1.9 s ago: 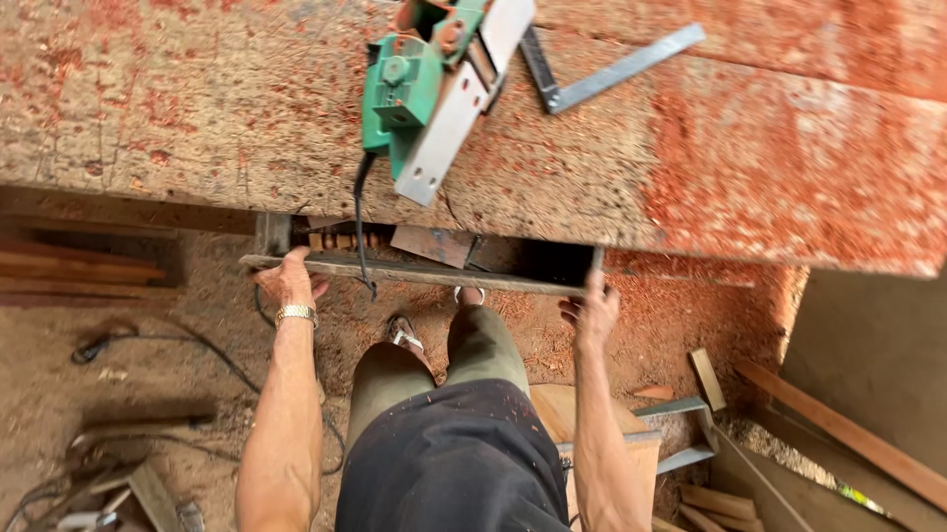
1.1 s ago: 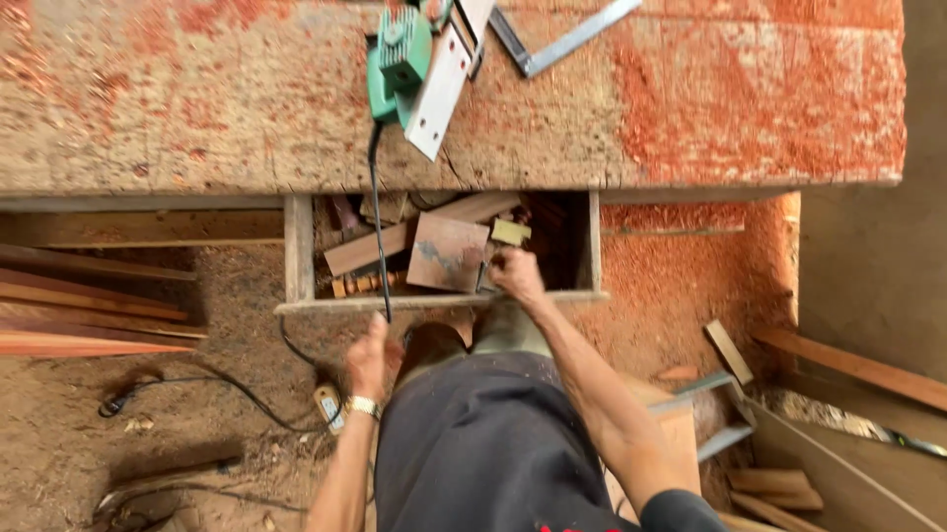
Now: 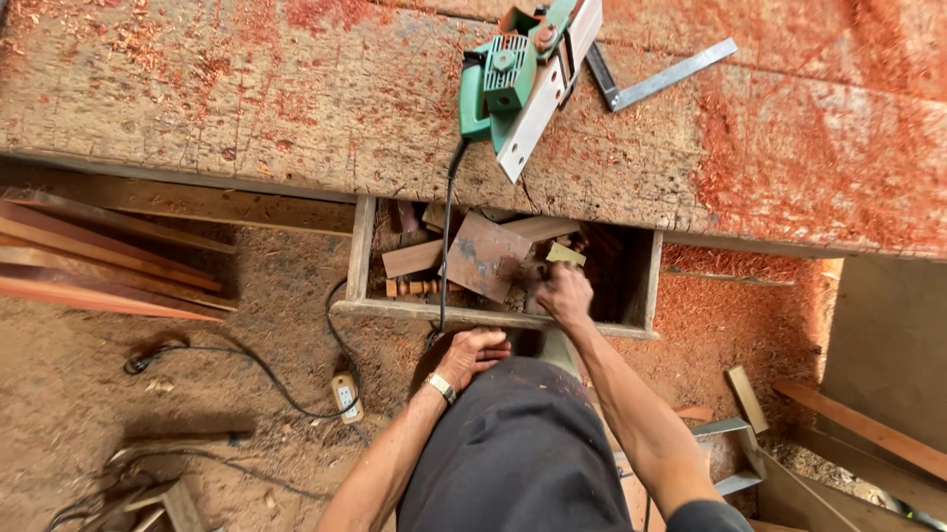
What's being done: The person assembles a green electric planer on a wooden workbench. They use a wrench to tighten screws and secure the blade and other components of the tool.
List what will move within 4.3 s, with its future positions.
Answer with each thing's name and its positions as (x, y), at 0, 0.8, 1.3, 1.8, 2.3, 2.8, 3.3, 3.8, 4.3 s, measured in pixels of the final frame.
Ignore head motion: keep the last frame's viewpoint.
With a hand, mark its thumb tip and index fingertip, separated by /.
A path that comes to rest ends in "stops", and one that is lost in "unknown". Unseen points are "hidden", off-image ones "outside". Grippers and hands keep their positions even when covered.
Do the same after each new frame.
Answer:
green electric planer: (521, 86) (521, 86) (561, 91) (529, 111) (529, 92) (542, 112) (548, 143) (548, 143) (544, 132)
small T-handle wrench: (528, 293) (697, 265) hidden hidden hidden hidden (575, 161) (580, 159) (585, 167)
wooden drawer: (503, 269) (549, 219) hidden hidden hidden hidden hidden hidden hidden
left hand: (499, 334)/(504, 338) (568, 262)/(563, 262) (530, 236)/(514, 225) (526, 127)/(504, 127) (547, 121)/(463, 71) (585, 129)/(573, 56) (555, 123)/(502, 77) (530, 132)/(492, 92) (541, 149)/(557, 110)
right hand: (548, 285)/(554, 275) (724, 251)/(687, 247) (546, 140)/(541, 154) (554, 184)/(568, 168) (556, 162)/(580, 112) (561, 182)/(574, 132) (586, 203)/(572, 151) (605, 198)/(578, 139) (589, 213)/(582, 164)

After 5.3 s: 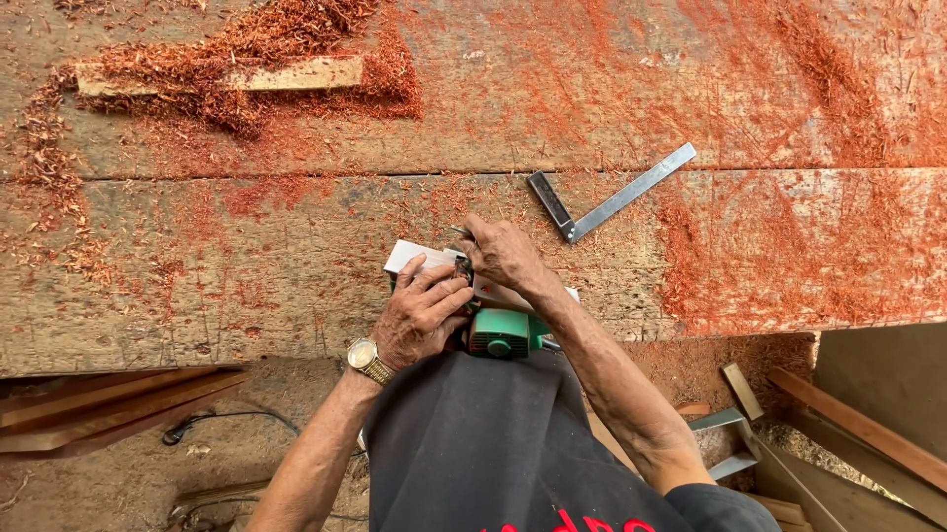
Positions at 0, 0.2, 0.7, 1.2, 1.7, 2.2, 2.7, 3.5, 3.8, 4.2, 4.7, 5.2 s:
green electric planer: (482, 299) (481, 299) (478, 301) (480, 302) (481, 306) (480, 310) (487, 308) (493, 300) (489, 301) (483, 299) (491, 304) (491, 325)
left hand: (462, 320)/(470, 292) (462, 321)/(469, 293) (462, 319)/(463, 294) (459, 320)/(463, 293) (462, 241)/(440, 232) (475, 243)/(446, 243) (462, 254)/(444, 261) (480, 309)/(470, 289) (475, 308)/(465, 288) (474, 306)/(464, 287) (474, 305)/(464, 286) (482, 261)/(458, 248)
right hand: (457, 244)/(469, 233) (459, 246)/(471, 235) (463, 250)/(481, 248) (455, 251)/(465, 250) (445, 255)/(465, 254) (452, 269)/(459, 253) (463, 270)/(457, 263) (466, 252)/(479, 246) (463, 254)/(481, 253) (465, 259)/(481, 265) (463, 255)/(483, 255) (464, 268)/(465, 260)

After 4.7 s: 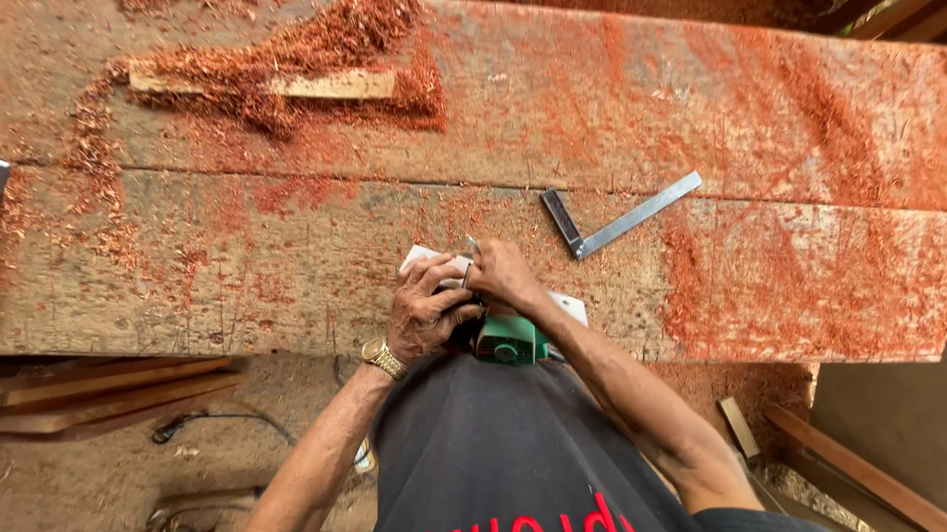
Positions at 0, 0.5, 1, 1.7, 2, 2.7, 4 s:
green electric planer: (493, 310) (492, 333) (491, 337) (490, 323) (488, 325) (490, 320) (491, 334)
small T-handle wrench: (475, 247) hidden hidden (483, 270) (477, 271) (475, 269) hidden
left hand: (476, 311)/(468, 292) (487, 268)/(464, 257) (485, 298)/(464, 282) (471, 332)/(469, 289) (468, 333)/(474, 292) (472, 333)/(475, 292) (495, 317)/(460, 296)
right hand: (467, 268)/(486, 270) (467, 279)/(469, 273) (476, 303)/(463, 287) (470, 285)/(485, 278) (476, 276)/(489, 272) (481, 275)/(490, 279) (478, 319)/(487, 305)

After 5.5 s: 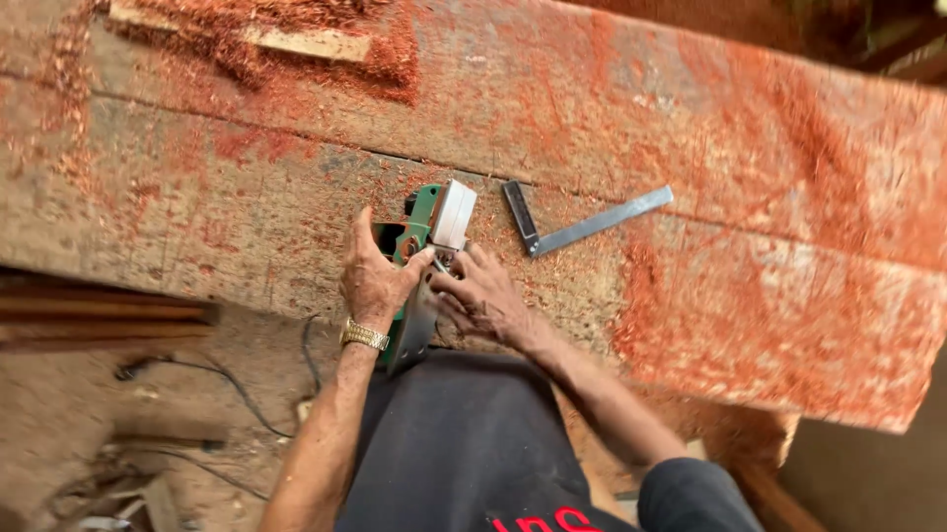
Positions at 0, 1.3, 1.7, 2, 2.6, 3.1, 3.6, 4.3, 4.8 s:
green electric planer: (426, 269) (424, 272) (422, 268) (423, 267) (419, 261) (418, 264) (426, 257) (439, 248) (440, 218)
small T-handle wrench: (445, 270) (475, 287) (458, 277) (460, 270) (465, 271) (455, 265) (496, 279) hidden hidden
left hand: (428, 250)/(365, 206) (436, 255)/(397, 195) (424, 248)/(368, 191) (425, 248)/(372, 194) (423, 245)/(369, 194) (422, 244)/(368, 195) (428, 245)/(379, 194) (482, 252)/(482, 224) (499, 217)/(485, 203)
right hand: (434, 301)/(431, 281) (483, 293)/(488, 286) (459, 273)/(457, 270) (463, 263)/(461, 264) (465, 265)/(463, 264) (459, 265)/(457, 266) (476, 266)/(496, 241) (484, 237)/(490, 232) (507, 248)/(505, 236)

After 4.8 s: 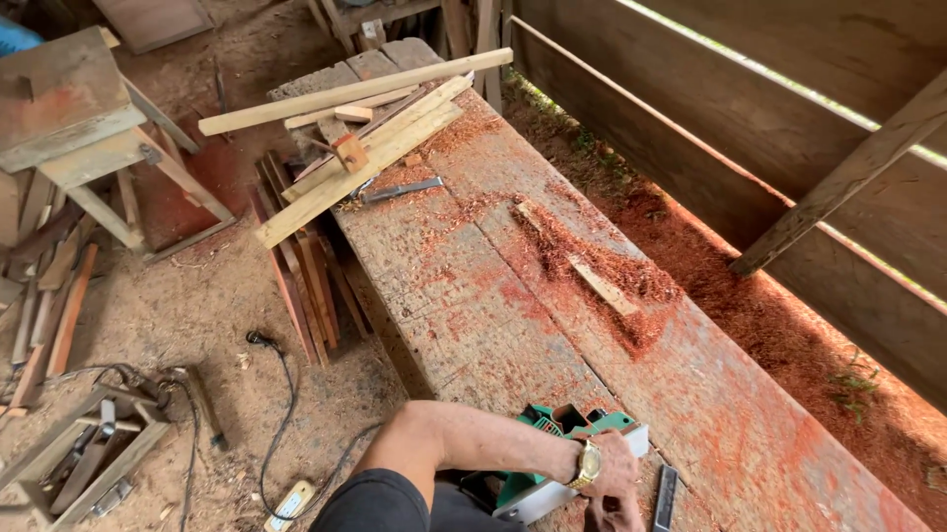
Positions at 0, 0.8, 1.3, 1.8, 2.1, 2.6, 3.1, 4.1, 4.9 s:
green electric planer: (562, 451) (560, 433) (563, 430) (566, 440) (558, 449) (553, 449) (554, 452) (572, 469) (569, 470)
left hand: (609, 494)/(607, 474) (573, 465)/(586, 454) (573, 452)/(585, 440) (581, 461)/(582, 454) (577, 460)/(581, 452) (577, 463)/(581, 450) (584, 463)/(588, 455) (582, 461)/(566, 400) (584, 473)/(561, 413)
right hand: (582, 529)/(590, 517) (578, 460)/(587, 452) (586, 455)/(594, 456) (591, 463)/(596, 467) (588, 465)/(593, 468) (570, 464)/(580, 463) (586, 474)/(594, 470) (589, 485)/(586, 490) (593, 489)/(590, 496)

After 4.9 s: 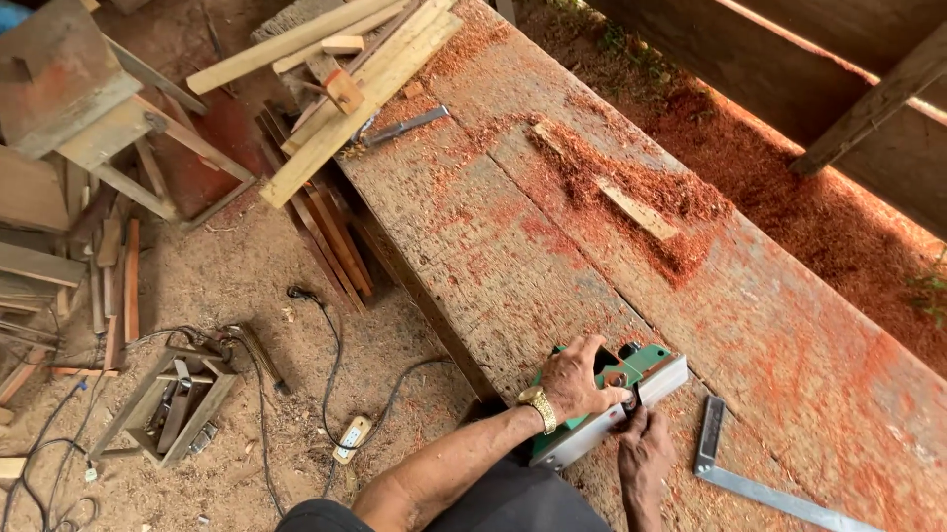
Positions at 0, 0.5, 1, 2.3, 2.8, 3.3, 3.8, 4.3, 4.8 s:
left hand: (625, 399)/(598, 339) (609, 401)/(585, 344) stops
right hand: (639, 409)/(637, 416) (618, 411)/(612, 418) (623, 417)/(619, 422) (618, 418)/(617, 425) (611, 412)/(603, 420) (614, 419)/(615, 421) (614, 421)/(621, 417) (617, 421)/(630, 414) (609, 419)/(616, 416)

